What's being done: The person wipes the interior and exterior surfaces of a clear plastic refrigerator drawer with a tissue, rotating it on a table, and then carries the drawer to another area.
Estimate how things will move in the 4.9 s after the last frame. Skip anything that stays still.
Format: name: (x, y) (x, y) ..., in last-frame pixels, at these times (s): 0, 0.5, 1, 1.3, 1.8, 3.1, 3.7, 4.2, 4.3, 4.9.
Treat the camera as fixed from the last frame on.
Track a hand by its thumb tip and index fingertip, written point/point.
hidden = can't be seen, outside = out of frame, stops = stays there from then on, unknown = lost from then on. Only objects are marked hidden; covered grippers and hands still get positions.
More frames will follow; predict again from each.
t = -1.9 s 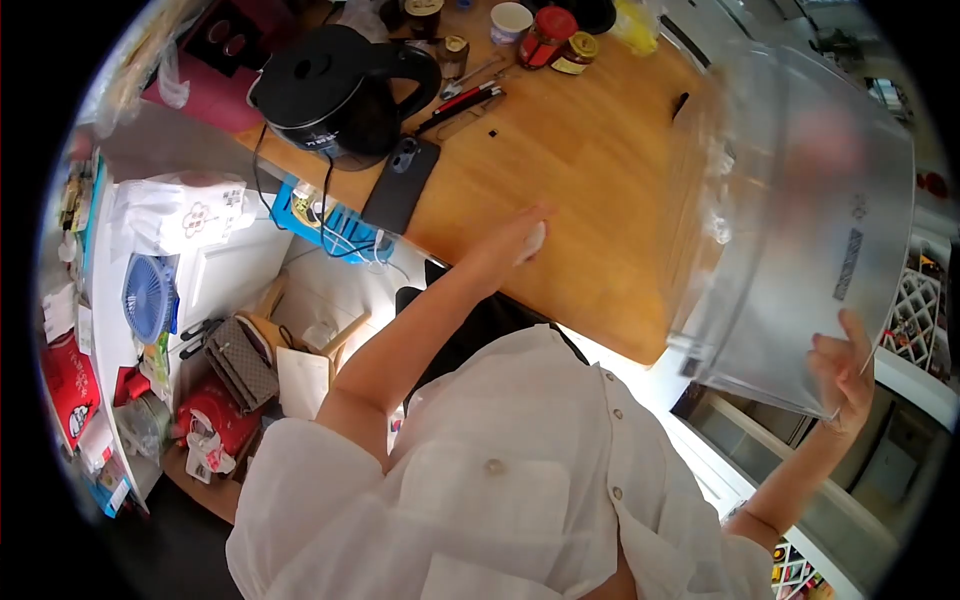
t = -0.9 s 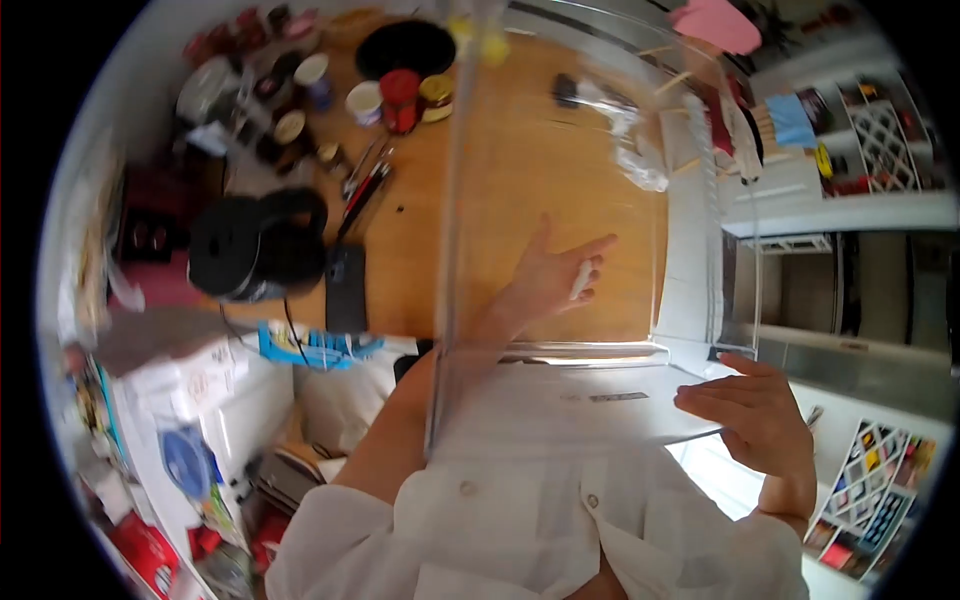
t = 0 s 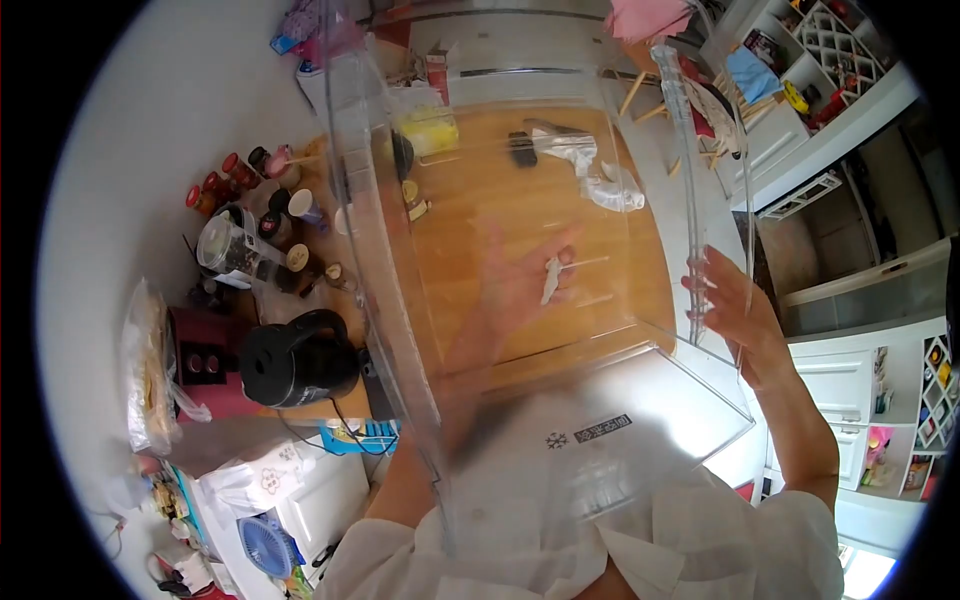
clear plastic refrigerator drawer: (537, 267) (551, 270) (575, 273) (566, 273) (545, 286) (516, 304) (538, 313) (511, 305) (518, 305) (514, 314)
small crumpled white tissue: (550, 279) (541, 298) (399, 250) (411, 237) (443, 316) (537, 172) (416, 157) (541, 190) (516, 168) (443, 167)
left hand: (485, 222)/(577, 229) (503, 250)/(560, 257) (389, 232)/(401, 215) (421, 242)/(429, 228) (461, 313)/(448, 319) (522, 172)/(526, 164) (409, 164)/(413, 146) (535, 188)/(534, 180) (511, 168)/(509, 159) (435, 161)/(442, 154)
right hand: (708, 315)/(710, 245) (682, 302)/(672, 242) (689, 290)/(674, 261) (668, 297)/(657, 264) (620, 315)/(613, 286) (698, 319)/(675, 255) (702, 329)/(671, 276) (694, 341)/(659, 283) stops

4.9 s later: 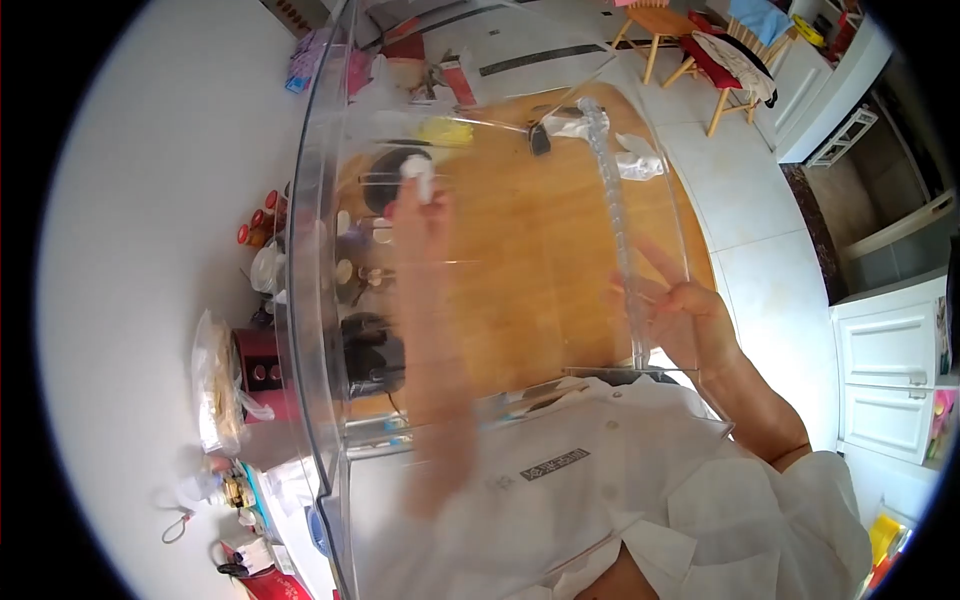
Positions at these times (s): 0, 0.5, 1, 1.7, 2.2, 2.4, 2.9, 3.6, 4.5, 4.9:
clear plastic refrigerator drawer: (487, 292) (491, 293) (486, 292) (501, 276) (507, 277) (509, 280) (507, 289) (520, 290) (533, 260) (536, 265)
small crumpled white tissue: (418, 175) (460, 191) (427, 201) (382, 228) (558, 241) (522, 240) (398, 277) (391, 274) (454, 369) (458, 335)
left hand: (409, 173)/(416, 165) (451, 186)/(454, 183) (422, 210)/(426, 197) (381, 241)/(383, 218) (515, 249)/(515, 240) (510, 254)/(509, 246) (391, 288)/(396, 275) (391, 286)/(391, 269) (458, 373)/(456, 367) (458, 345)/(451, 338)
right hand: (667, 301)/(635, 243) (666, 302)/(642, 244) (663, 303)/(632, 246) (672, 289)/(649, 231) (667, 293)/(647, 237) (666, 290)/(648, 237) (673, 298)/(653, 237) (669, 298)/(651, 251) (611, 278)/(610, 252) (603, 288)/(601, 262)

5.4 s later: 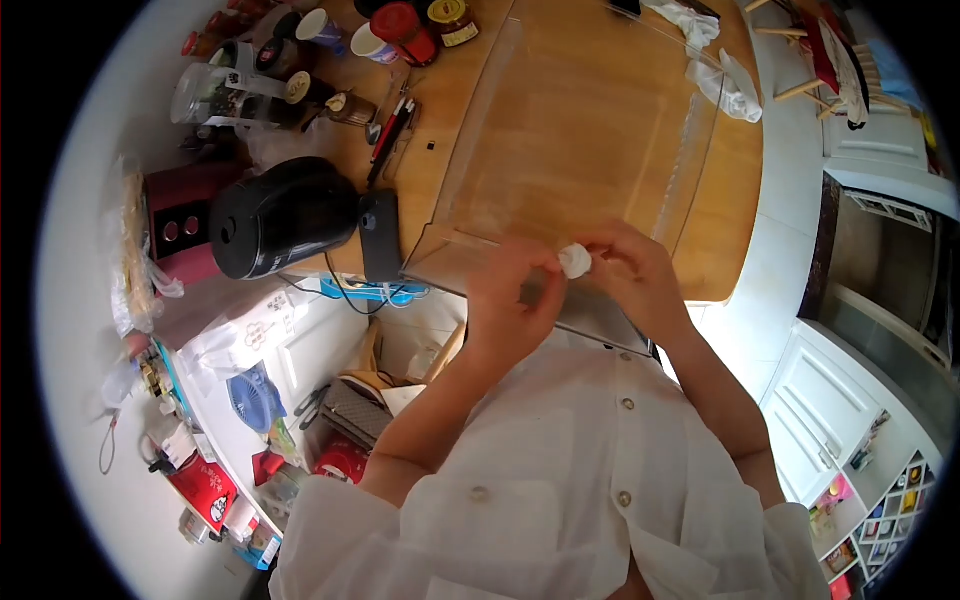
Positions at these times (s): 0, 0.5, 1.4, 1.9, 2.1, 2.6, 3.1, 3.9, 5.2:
clear plastic refrigerator drawer: (570, 165) (544, 150) (535, 142) (540, 135) (535, 141) (538, 146) (540, 149) (541, 157) (537, 184)
small crumpled white tissue: (574, 261) (548, 112) (498, 115) (512, 77) (521, 55) (538, 62) (609, 81) (495, 156) (500, 164)
left hand: (553, 269)/(551, 264) (462, 230)/(436, 186) (432, 218)/(442, 153) (429, 216)/(444, 150) (429, 218)/(447, 153) (430, 219)/(448, 153) (429, 219)/(449, 152) (433, 223)/(445, 153) (438, 222)/(447, 156)
right hand: (592, 260)/(588, 231) (546, 122)/(553, 123) (507, 123)/(502, 114) (522, 81)/(518, 81) (531, 58)/(531, 56) (547, 79)/(547, 69) (608, 91)/(613, 84) (508, 146)/(504, 138) (509, 164)/(497, 163)

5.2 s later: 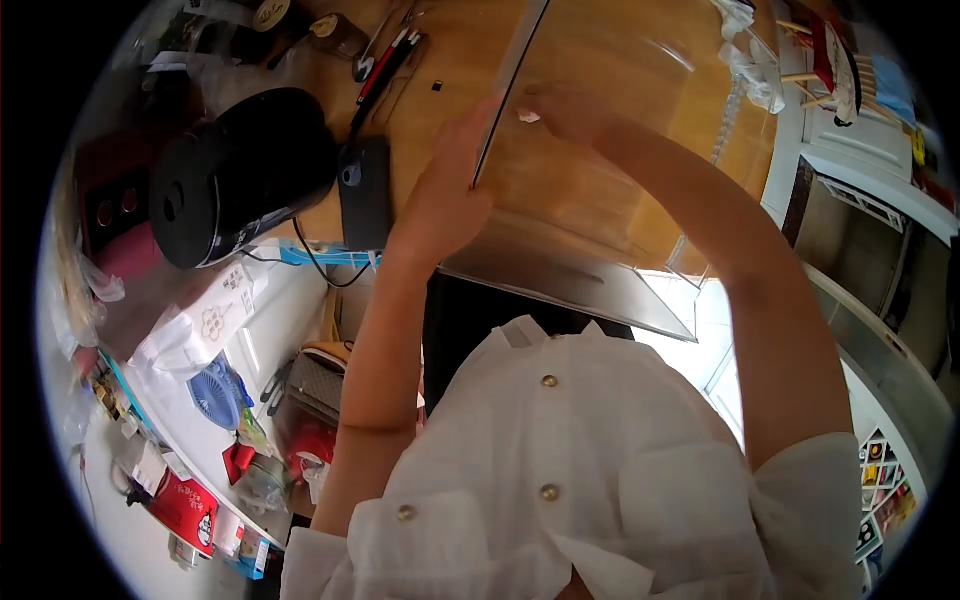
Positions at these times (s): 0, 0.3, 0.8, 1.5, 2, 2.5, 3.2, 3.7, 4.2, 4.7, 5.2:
clear plastic refrigerator drawer: (600, 150) (602, 159) (605, 157) (606, 158) (604, 161) (601, 164) (610, 170) (598, 157) (601, 161) (649, 130) (646, 117)
small crumpled white tissue: (528, 115) (581, 143) (546, 90) (569, 103) (552, 133) (613, 196) hidden hidden hidden hidden hidden
left hand: (475, 184)/(497, 100) (477, 185)/(502, 100) (482, 184)/(507, 107) (484, 182)/(508, 106) (482, 186)/(507, 109) (483, 189)/(503, 110) (483, 165)/(468, 123) (553, 268)/(550, 249) (465, 246)/(471, 194) outside outside
right hand: (539, 118)/(524, 114) (591, 140)/(581, 140) (559, 88)/(553, 86) (575, 101)/(576, 102) (571, 141)/(561, 139) (613, 177)/(600, 172) (661, 163)/(655, 143) (713, 35)/(712, 31) (760, 78)/(756, 89) (676, 205)/(660, 202) (634, 209)/(625, 222)

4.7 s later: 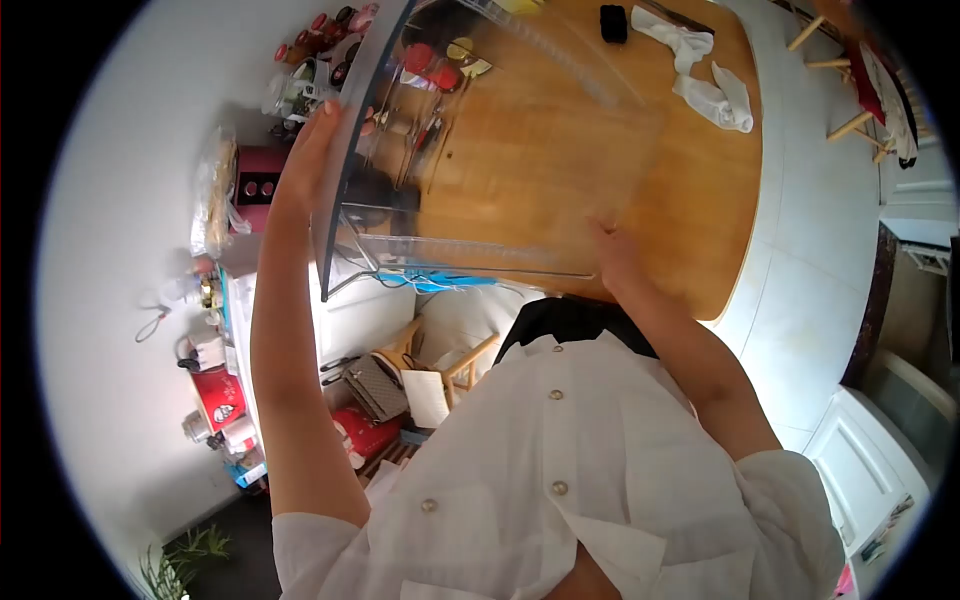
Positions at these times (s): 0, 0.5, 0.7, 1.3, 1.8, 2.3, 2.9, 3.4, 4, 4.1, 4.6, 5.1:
clear plastic refrigerator drawer: (473, 150) (491, 145) (493, 152) (478, 164) (501, 157) (497, 161) (469, 162) (473, 164) (478, 168) (479, 170) (477, 158) (459, 152)
small crumpled white tissue: hidden hidden hidden (557, 127) (584, 107) (614, 70) hidden hidden hidden hidden hidden hidden
left hand: (330, 102)/(358, 111) (365, 77)/(379, 96) (367, 77)/(376, 91) (362, 89)/(377, 86) (397, 92)/(380, 93) (390, 91)/(383, 88) (363, 103)/(369, 101) unknown
right hand: (587, 220)/(586, 222) (579, 236)/(581, 252) (591, 245)/(604, 246) (566, 131)/(565, 126) (571, 141)/(580, 120) (620, 71)/(617, 67) (577, 110)/(577, 102) (581, 116)/(581, 107) (579, 113)/(577, 105) (579, 114)/(577, 107) (585, 116)/(582, 109) (599, 119)/(595, 111)

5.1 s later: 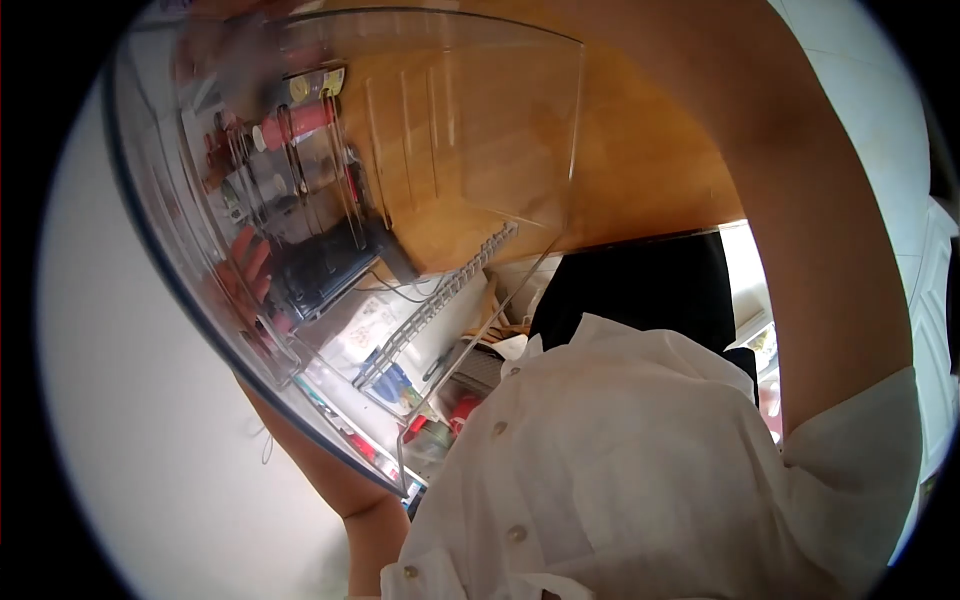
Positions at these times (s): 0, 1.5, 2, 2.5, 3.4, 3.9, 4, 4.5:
clear plastic refrigerator drawer: (348, 210) (335, 222) (346, 223) (341, 299) (329, 217) (406, 149) (403, 151) (429, 142)
small crumpled white tissue: hidden hidden (364, 255) (474, 143) (272, 244) (344, 208) (334, 181) (307, 78)
left hand: (202, 260)/(244, 237) (198, 285)/(220, 280) (202, 275)/(224, 236) (159, 335)/(180, 271) (264, 245)/(268, 232) (347, 215)/(343, 200) (337, 187)/(334, 174) (300, 85)/(316, 73)
right hand: (435, 67)/(423, 62) (331, 271)/(320, 270) (389, 259)/(387, 251) (507, 157)/(485, 110) (270, 413)/(201, 394) (302, 409)/(410, 351) (296, 406)/(408, 345) (294, 414)/(450, 363)

